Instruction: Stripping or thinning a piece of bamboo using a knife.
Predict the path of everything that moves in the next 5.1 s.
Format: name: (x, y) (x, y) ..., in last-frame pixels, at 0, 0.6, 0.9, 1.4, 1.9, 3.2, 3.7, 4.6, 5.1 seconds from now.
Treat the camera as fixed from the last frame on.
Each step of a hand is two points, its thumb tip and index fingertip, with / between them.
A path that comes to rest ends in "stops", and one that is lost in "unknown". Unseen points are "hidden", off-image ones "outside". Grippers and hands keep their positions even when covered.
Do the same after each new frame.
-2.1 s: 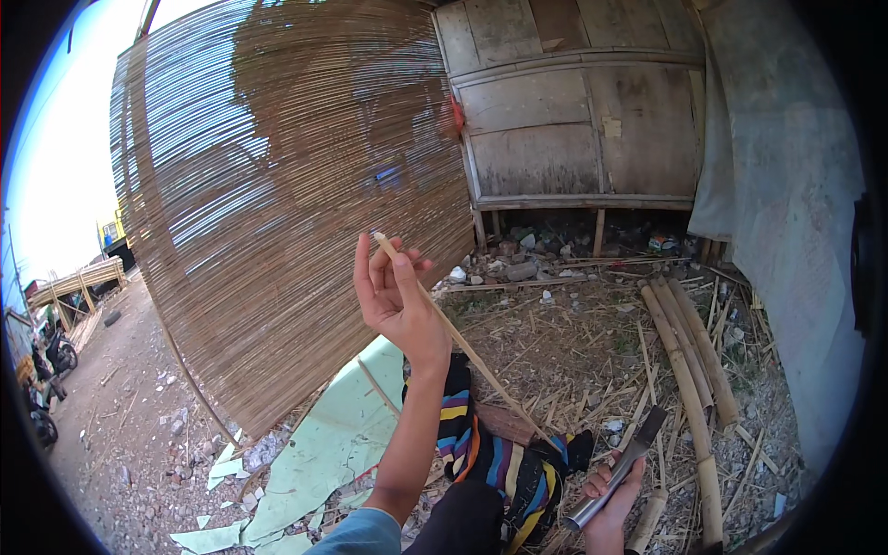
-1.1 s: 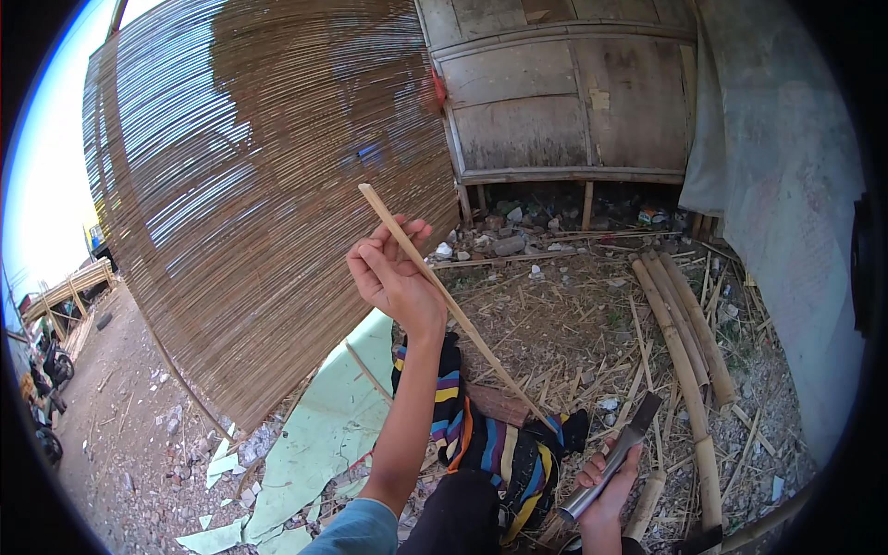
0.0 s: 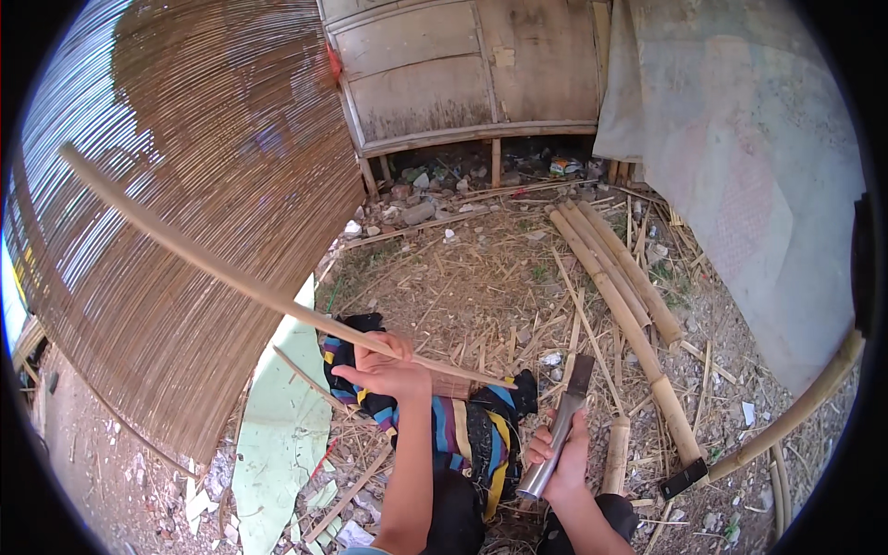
long flat bamboo strip: (312, 318) (354, 320) (408, 283) (441, 266) (302, 361) (494, 339) (508, 351) (540, 375) (511, 376)
knife with metal handle: (561, 425) (558, 426) (557, 428) (559, 429) (560, 429) (559, 424) (565, 417) (544, 409) (551, 417)
left hand: (341, 358)/(393, 340) (375, 333)/(393, 339) (439, 329)/(445, 336) (468, 334)/(475, 337) (398, 375)/(390, 336) (488, 357)/(473, 367) (502, 371)/(487, 384) (522, 389)/(505, 402) (509, 376)/(501, 383)
right hand: (582, 407)/(552, 411) (580, 409)/(550, 414) (581, 409)/(551, 415) (583, 410)/(553, 414) (583, 410)/(553, 414) (582, 409)/(550, 412) (587, 409)/(553, 410) (546, 421)/(531, 419) (545, 434)/(561, 405)

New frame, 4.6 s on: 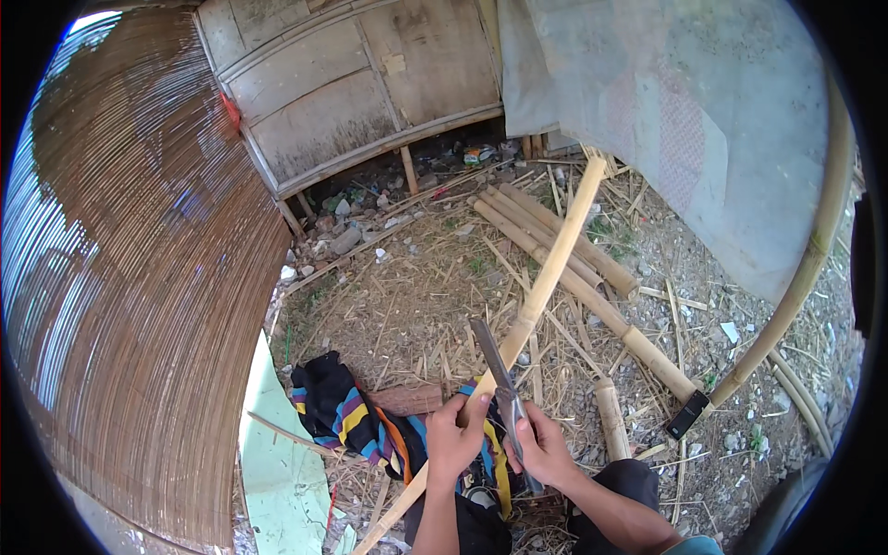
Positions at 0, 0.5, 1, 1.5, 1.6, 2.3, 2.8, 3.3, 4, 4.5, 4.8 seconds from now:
long flat bamboo strip: (495, 373) (468, 382) (455, 403) (446, 383) (442, 381) (461, 391) (476, 373) (478, 369) (484, 356) (455, 355) (430, 357)
knife with metal handle: (509, 405) (521, 410) (526, 373) (503, 382) (498, 381) (507, 375) (502, 399) (505, 402) (499, 380) (559, 73) (553, 197)
left hand: (481, 392)/(470, 409) (465, 383)/(461, 391) (453, 380)/(457, 397) (439, 381)/(444, 398) (434, 381)/(438, 394) (467, 384)/(457, 400) (478, 382)/(467, 398) (476, 381)/(467, 403) (464, 380)/(474, 381) (435, 370)/(455, 393) (415, 367)/(434, 387)
right hand: (514, 418)/(501, 418) (521, 427)/(526, 395) (518, 384)/(524, 369) (496, 396)/(508, 377) (491, 397)/(503, 377) (499, 385)/(504, 375) (491, 424)/(509, 383) (491, 426)/(506, 390) (489, 401)/(514, 358) (548, 79)/(587, 100) (534, 181)/(560, 209)

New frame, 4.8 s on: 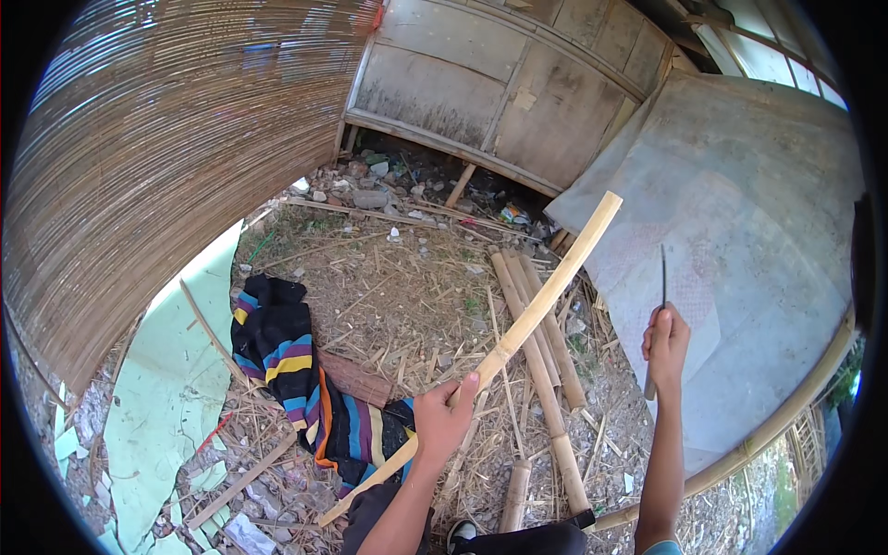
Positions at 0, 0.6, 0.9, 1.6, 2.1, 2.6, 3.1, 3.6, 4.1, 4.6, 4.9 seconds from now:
long flat bamboo strip: (486, 370) (491, 355) (469, 351) (471, 343) (446, 348) (437, 336) (445, 408) (489, 395) (488, 414) (475, 426) (491, 415)
knife with metal handle: (660, 319) (708, 238) (670, 275) (691, 236) (525, 414) (527, 400) (535, 401) (528, 422) (502, 435) (544, 404) (509, 443)
left hand: (472, 373)/(463, 397) (452, 375)/(444, 399) (441, 367)/(434, 392) (444, 367)/(439, 395) (434, 373)/(432, 385) (433, 359)/(422, 365) (434, 414)/(429, 441) (506, 365)/(497, 397) (480, 414)/(483, 438) (474, 425)/(470, 448) (479, 418)/(473, 447)
right hand: (663, 304)/(653, 328) (707, 204)/(694, 233) (668, 256)/(660, 279) (699, 204)/(679, 235) (522, 396)/(520, 401) (525, 396)/(527, 398) (534, 396)/(531, 404) (524, 424)/(527, 422) (492, 433)/(504, 425) (547, 397)/(544, 405) (499, 447)/(515, 437)

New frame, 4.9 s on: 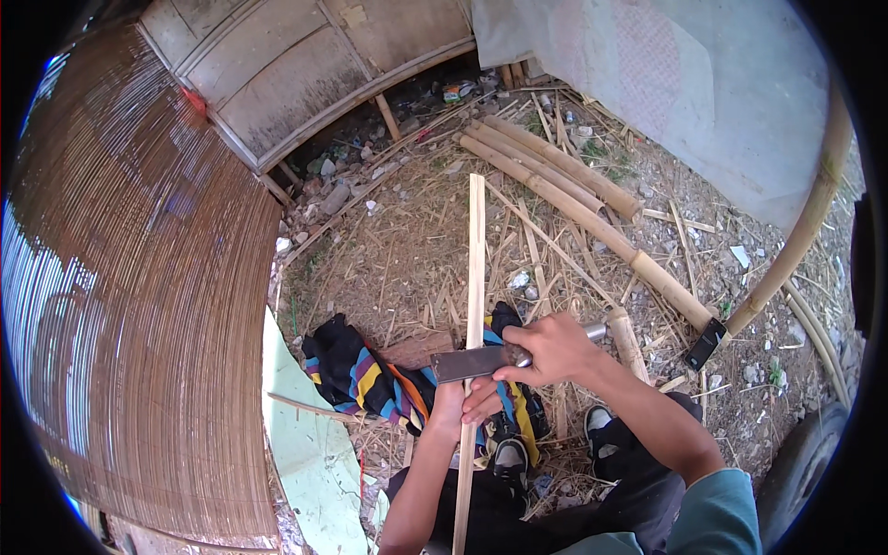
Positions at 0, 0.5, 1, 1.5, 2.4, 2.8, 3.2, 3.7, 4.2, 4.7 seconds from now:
long flat bamboo strip: (473, 340) (469, 356) (480, 365) (489, 362) (501, 363) (493, 377) (486, 371) (519, 358) (491, 348) (484, 359)
knife with metal handle: (513, 355) (507, 326) (508, 330) (523, 300) (537, 329) (531, 353) (526, 350) (579, 293) (551, 298) (521, 337)
left hand: (465, 351)/(471, 385) (467, 344)/(473, 377) (478, 351)/(483, 380) (484, 351)/(489, 378) (493, 348)/(505, 379) (484, 343)/(505, 365) (482, 344)/(500, 369) (502, 334)/(528, 351) (478, 331)/(495, 336) (475, 337)/(484, 341)
right hand: (498, 370)/(521, 341) (484, 347)/(519, 317) (483, 350)/(515, 327) (496, 327)/(528, 308) (520, 349)/(546, 327) (517, 368)/(541, 343) (514, 353)/(535, 334) (598, 238)/(571, 277) (568, 246)/(537, 297) (498, 336)/(513, 331)

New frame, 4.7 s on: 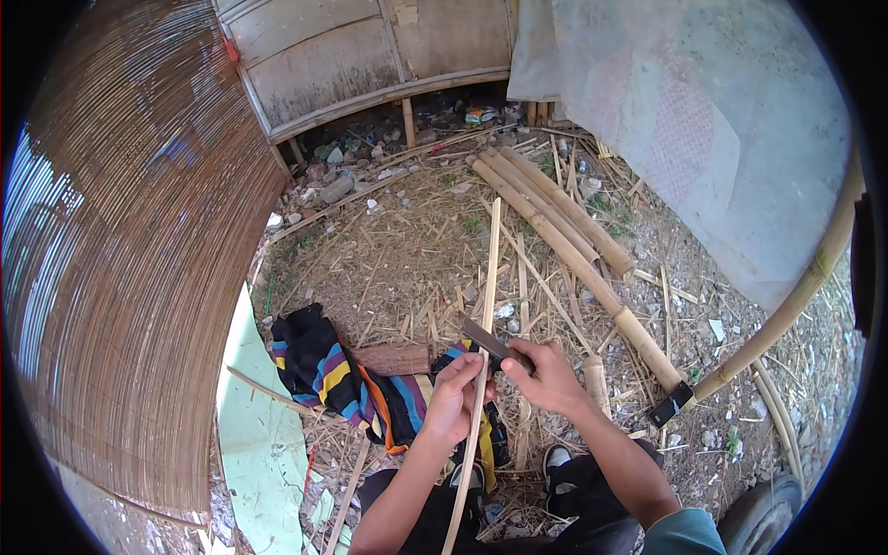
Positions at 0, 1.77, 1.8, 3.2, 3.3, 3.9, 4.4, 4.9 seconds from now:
long flat bamboo strip: (480, 377) (484, 371) (485, 371) (498, 368) (497, 368) (486, 371) (476, 374) (455, 388)
knife with metal handle: (522, 364) (520, 345) (521, 345) (533, 347) (532, 347) (520, 346) (508, 350) (487, 367)
left hand: (476, 355)/(484, 360) (479, 342)/(479, 339) (480, 341)/(480, 338) (470, 325)/(483, 342) (474, 326)/(484, 342) (469, 332)/(472, 336) (467, 338)/(466, 339) (392, 325)/(394, 317)
right hand: (502, 358)/(513, 356) (495, 346)/(499, 352) (496, 346)/(500, 351) (511, 343)/(515, 345) (511, 343)/(514, 345) (499, 345)/(503, 347) (489, 346)/(493, 350) (467, 365)/(473, 366)

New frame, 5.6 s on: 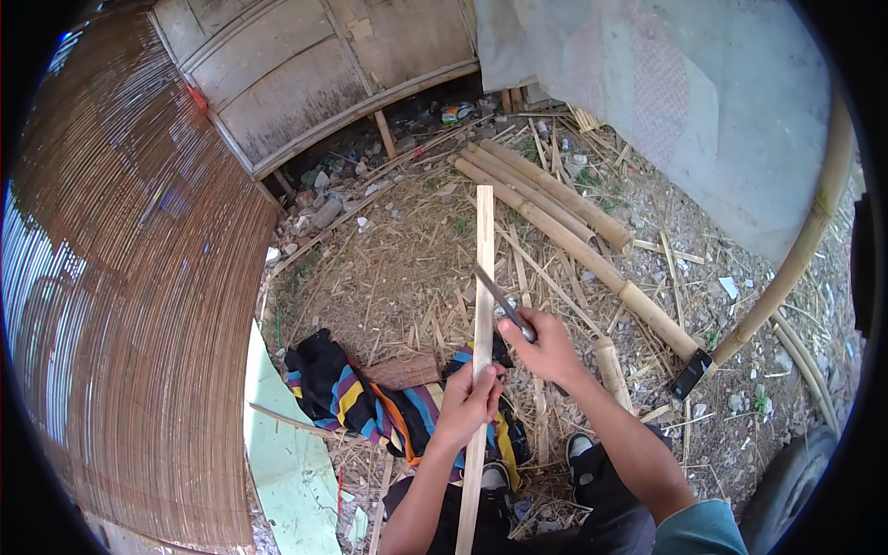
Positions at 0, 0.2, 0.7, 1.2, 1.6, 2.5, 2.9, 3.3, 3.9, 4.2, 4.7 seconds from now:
long flat bamboo strip: (481, 365) (482, 379) (503, 379) (469, 374) (462, 389) (481, 390) (513, 375) (522, 378) (513, 372) (496, 379) (499, 385)
knife with metal handle: (522, 326) (508, 368) (556, 304) (505, 348) (502, 375) (521, 376) (553, 321) (544, 362) (558, 336) (525, 365) (517, 373)
left hand: (492, 365)/(502, 371) (493, 374)/(501, 380) (513, 390)/(511, 404) (466, 364)/(479, 374) (459, 365)/(478, 368) (476, 360)/(487, 369) (509, 372)/(520, 395) (521, 375)/(530, 391) (504, 356)/(519, 372) (485, 349)/(503, 360) (481, 344)/(503, 368)
right hand: (500, 326)/(513, 331) (490, 373)/(515, 357) (541, 299)/(560, 307) (483, 357)/(504, 342) (481, 391)/(500, 359) (501, 392)/(519, 360) (534, 326)/(555, 327) (530, 374)/(548, 359) (555, 318)/(547, 336) (515, 369)/(524, 358) (506, 388)/(516, 364)

